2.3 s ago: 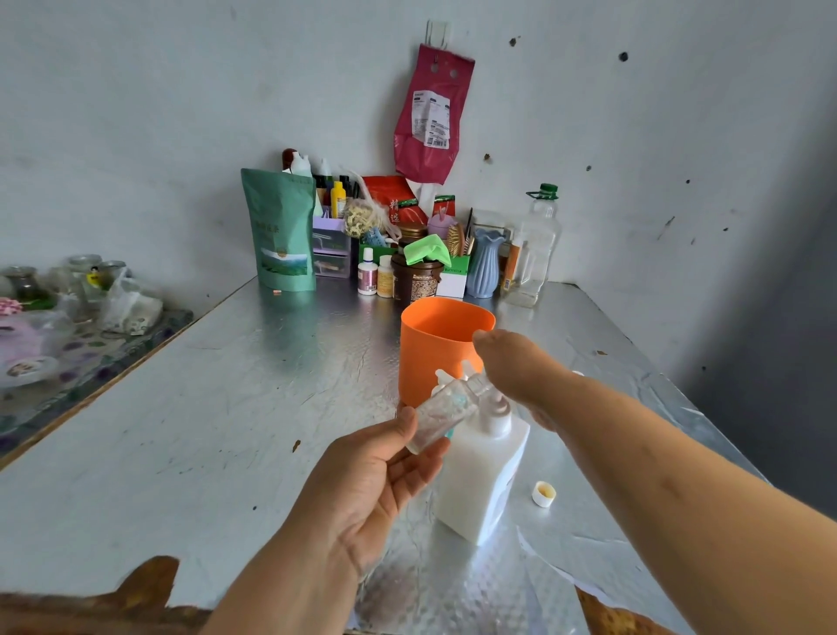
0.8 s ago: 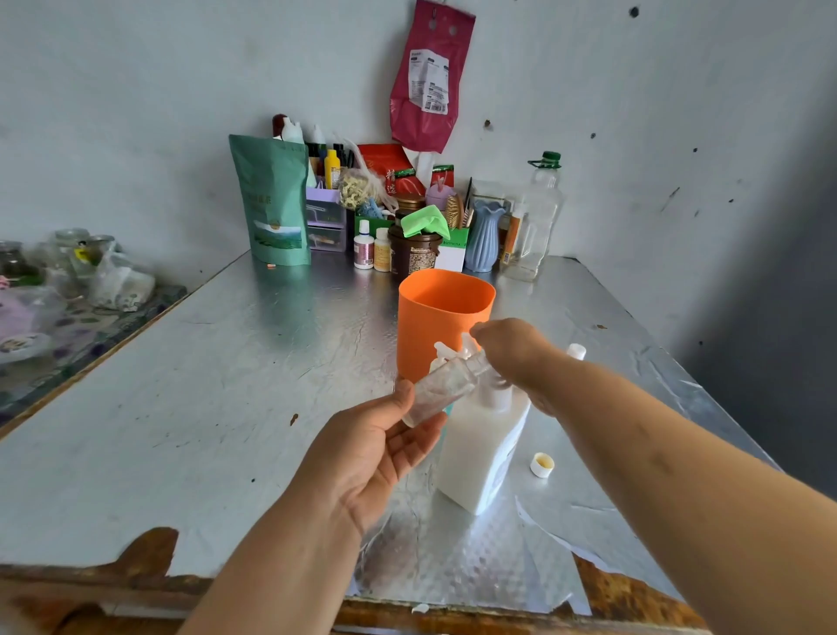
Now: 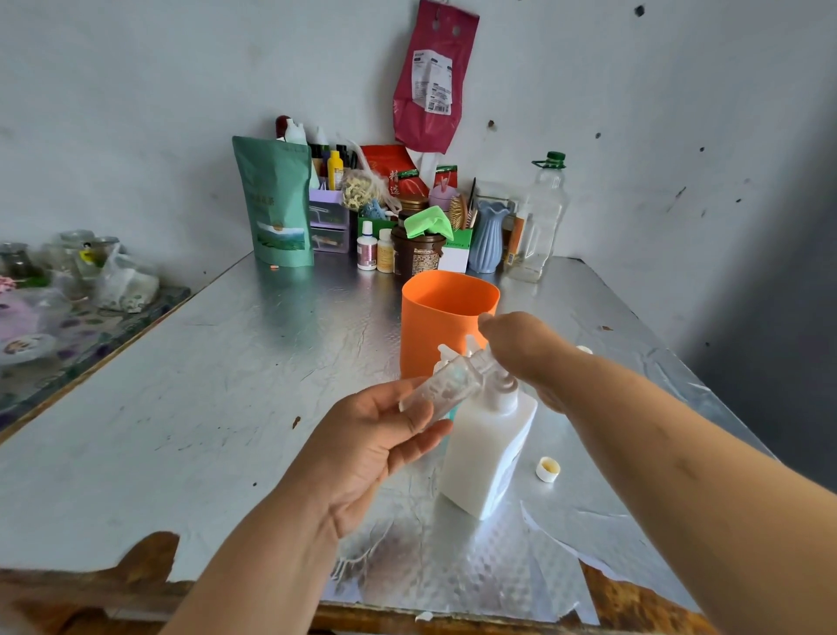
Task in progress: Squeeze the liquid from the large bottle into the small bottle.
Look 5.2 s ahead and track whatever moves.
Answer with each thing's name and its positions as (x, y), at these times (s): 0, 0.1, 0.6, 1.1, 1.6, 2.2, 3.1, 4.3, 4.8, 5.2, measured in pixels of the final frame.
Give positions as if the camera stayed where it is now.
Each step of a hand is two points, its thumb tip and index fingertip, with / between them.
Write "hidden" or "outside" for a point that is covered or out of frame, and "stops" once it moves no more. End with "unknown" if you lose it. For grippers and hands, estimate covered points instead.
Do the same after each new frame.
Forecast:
left hand: (433, 406)/(440, 382) (438, 418)/(439, 387) (444, 419)/(441, 392) (450, 423)/(439, 399) (450, 421)/(444, 395) (455, 428)/(449, 395) (455, 431)/(451, 398) (456, 423)/(452, 400) (456, 429)/(454, 403) (457, 421)/(452, 404)

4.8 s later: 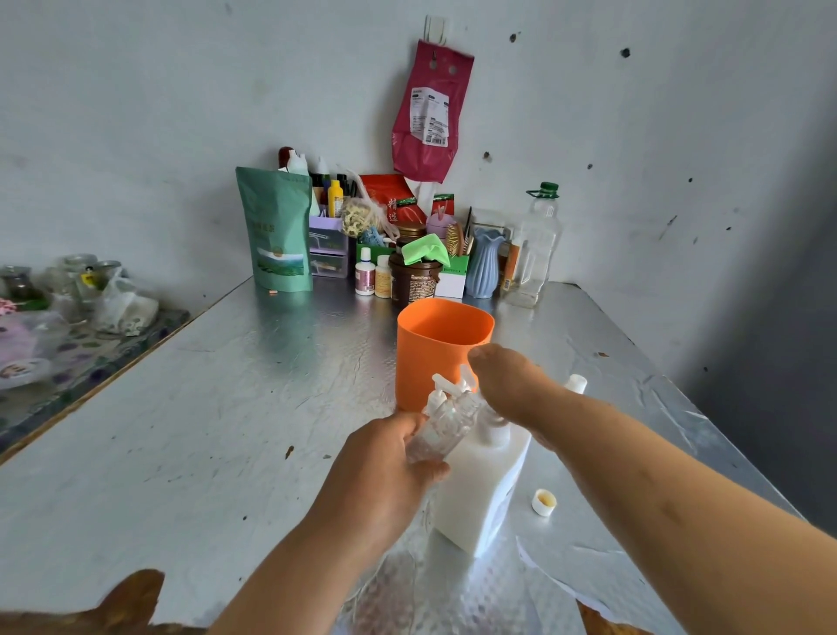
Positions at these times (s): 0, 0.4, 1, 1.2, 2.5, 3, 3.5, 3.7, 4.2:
right hand: (482, 368)/(481, 377) (498, 357)/(492, 364) (491, 370)/(476, 379) (483, 358)/(476, 370) (487, 359)/(475, 372) (483, 359)/(475, 366) (478, 367)/(480, 385) (484, 371)/(474, 376) (485, 358)/(471, 370)

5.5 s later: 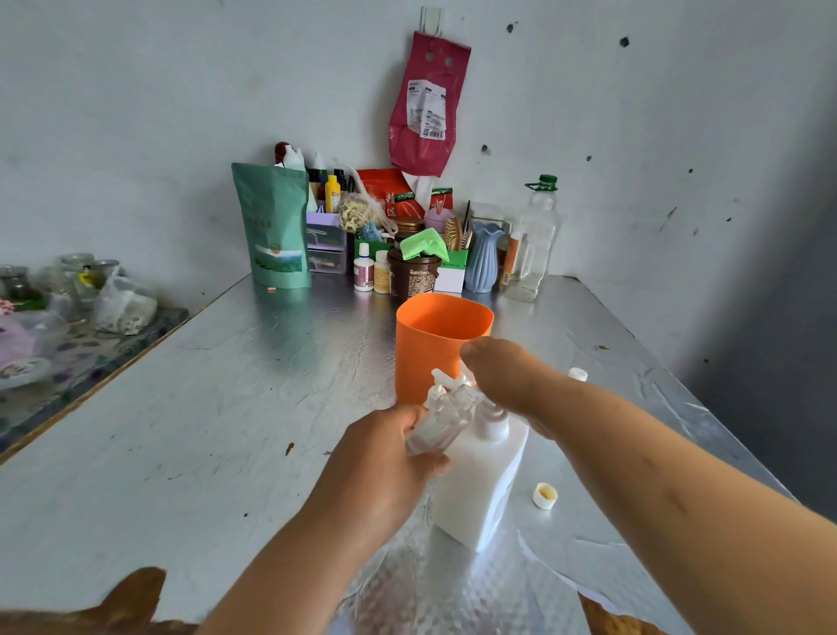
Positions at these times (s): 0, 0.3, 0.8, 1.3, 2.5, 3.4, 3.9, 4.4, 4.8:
small clear plastic bottle: (441, 422) (440, 421) (442, 419) (439, 420) (441, 418) (442, 419) (441, 423) (434, 423) (422, 426)
left hand: (452, 454)/(447, 426) (449, 454)/(444, 423) (452, 449)/(441, 433) (449, 452)/(442, 426) (452, 447)/(444, 429) (453, 444)/(443, 428) (450, 450)/(441, 417) (445, 448)/(430, 446) (440, 460)/(432, 435)
right hand: (485, 361)/(469, 367) (480, 352)/(466, 362) (477, 359)/(472, 368) (477, 358)/(469, 361) (479, 356)/(469, 356) (485, 354)/(469, 359) (486, 366)/(470, 368) (482, 333)/(477, 352) (486, 331)/(480, 353)

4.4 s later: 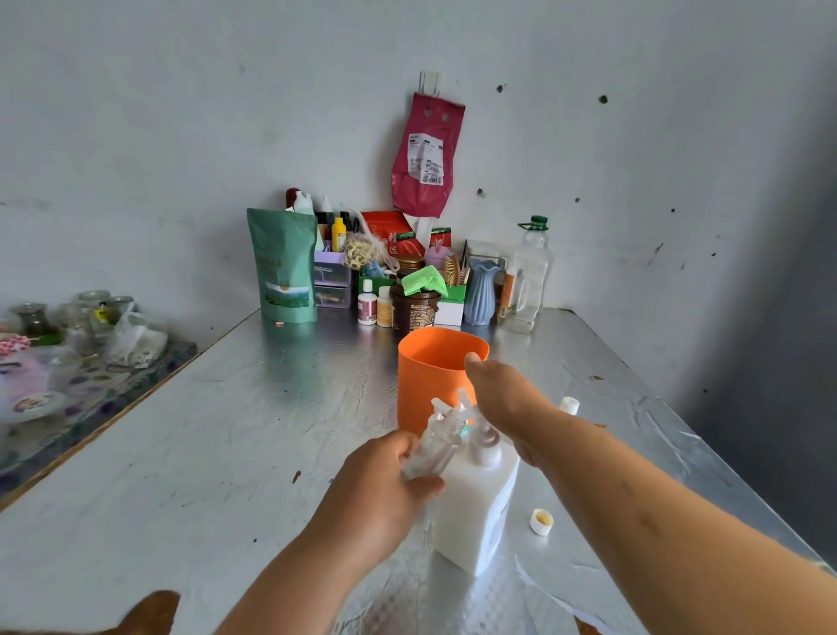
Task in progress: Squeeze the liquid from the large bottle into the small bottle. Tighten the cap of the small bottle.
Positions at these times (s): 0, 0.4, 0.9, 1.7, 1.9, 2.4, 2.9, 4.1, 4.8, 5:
small clear plastic bottle: (433, 446) (423, 450) (430, 453) (422, 443) (428, 448) (436, 443) (413, 441) (373, 451) (373, 458) (371, 458)
small white and yellow cap: (541, 521) (541, 521) (541, 521) (541, 521) (532, 503) (503, 448) (464, 374) hidden hidden (385, 423)
left hand: (443, 470)/(430, 468) (438, 481)/(432, 458) (439, 477)/(431, 456) (435, 463)/(421, 443) (439, 469)/(425, 463) (445, 461)/(428, 464) (430, 467)/(423, 435) (385, 456)/(375, 420) (386, 468)/(373, 421) (383, 469)/(371, 426)
right hand: (477, 363)/(473, 381) (480, 362)/(476, 382) (486, 328)/(477, 363) (549, 474)/(542, 455) (539, 514)/(527, 486) (550, 441)/(542, 459) (453, 375)/(455, 359) (372, 414)/(374, 402) (366, 431)/(383, 422) (359, 430)/(376, 414)

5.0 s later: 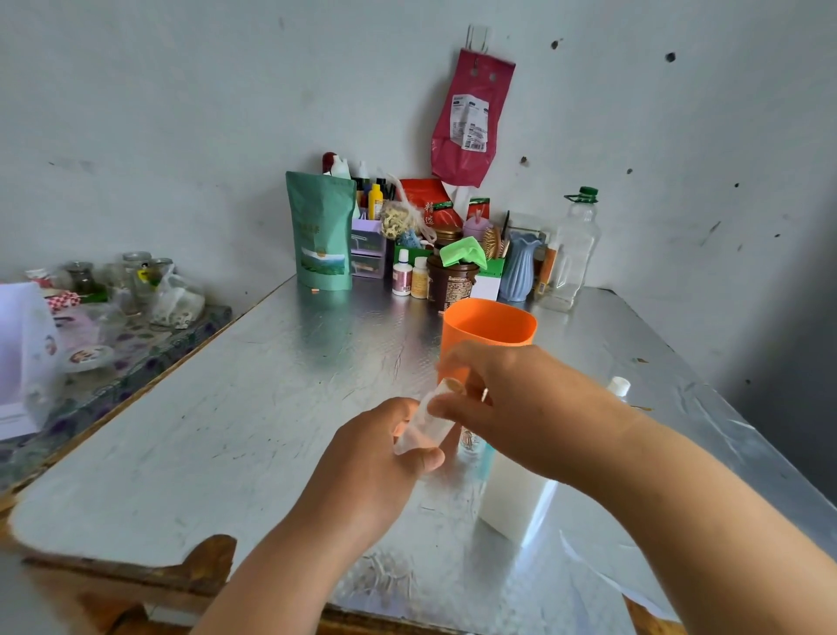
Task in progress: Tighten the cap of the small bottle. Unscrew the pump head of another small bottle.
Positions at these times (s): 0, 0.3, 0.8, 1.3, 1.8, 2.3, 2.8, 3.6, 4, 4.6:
small clear plastic bottle: (425, 424) (431, 432) (377, 416) (361, 424) (372, 420) stops
small white and yellow cap: (451, 389) (418, 388) (380, 388) (362, 399) (373, 391) stops
large white pump bottle: (519, 488) (519, 488) (519, 488) (519, 488) (558, 445) (564, 441) stops
small clear printed bottle: (472, 440) (472, 440) (472, 440) (472, 440) (472, 440) (483, 428) (452, 475) (442, 473) (442, 475) (443, 463)
small white pump head with tube: (493, 382) (493, 382) (493, 382) (493, 382) (493, 382) (497, 394) (472, 436) (450, 425) (453, 427) (449, 417)
left hand: (439, 436)/(425, 393) (443, 442)/(430, 393) (402, 432)/(379, 418) (378, 435)/(365, 430) (406, 427)/(387, 410) (498, 433)/(482, 423) (472, 490)/(459, 463) (467, 486)/(460, 449) (466, 487)/(459, 458) (463, 481)/(456, 452)
right hand: (423, 395)/(435, 380) (448, 395)/(439, 386) (511, 341)/(526, 311) (509, 457)/(551, 388) (539, 441)/(571, 393) (593, 452)/(626, 409) (455, 449)/(472, 441) (436, 439)/(458, 396) (428, 440)/(452, 403) (445, 430)/(444, 405)

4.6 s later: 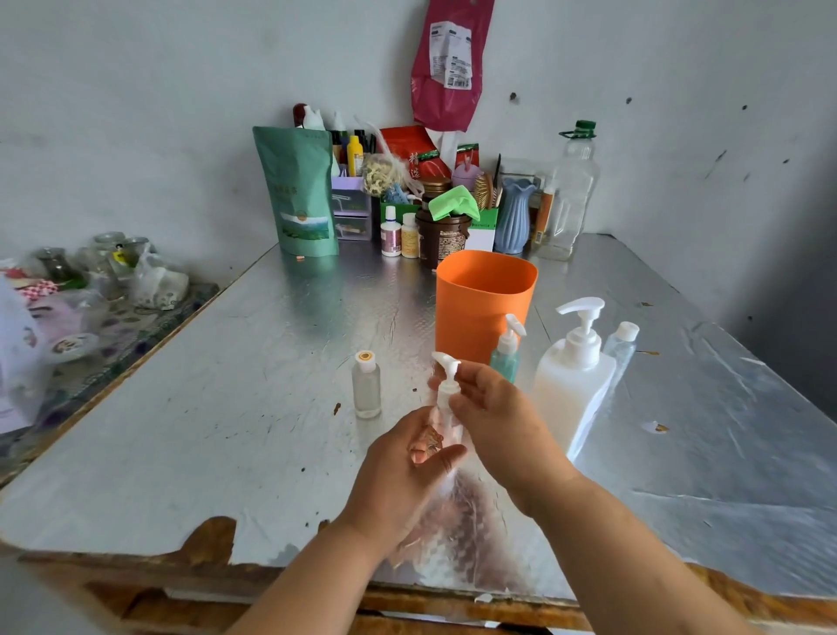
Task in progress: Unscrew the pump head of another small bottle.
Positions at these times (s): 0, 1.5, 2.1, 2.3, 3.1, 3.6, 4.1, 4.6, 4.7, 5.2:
small white pump head with tube: (449, 377) (475, 321) (500, 309) (497, 312) (516, 312) (528, 292) (512, 311) (559, 317) (607, 308) (665, 421)
right hand: (446, 392)/(443, 365) (465, 321)/(465, 308) (490, 306)/(491, 293) (488, 310)/(489, 295) (505, 314)/(506, 302) (518, 290)/(522, 282) (499, 313)/(503, 299) (555, 311)/(549, 312) (612, 306)/(597, 299) (652, 406)/(649, 428)

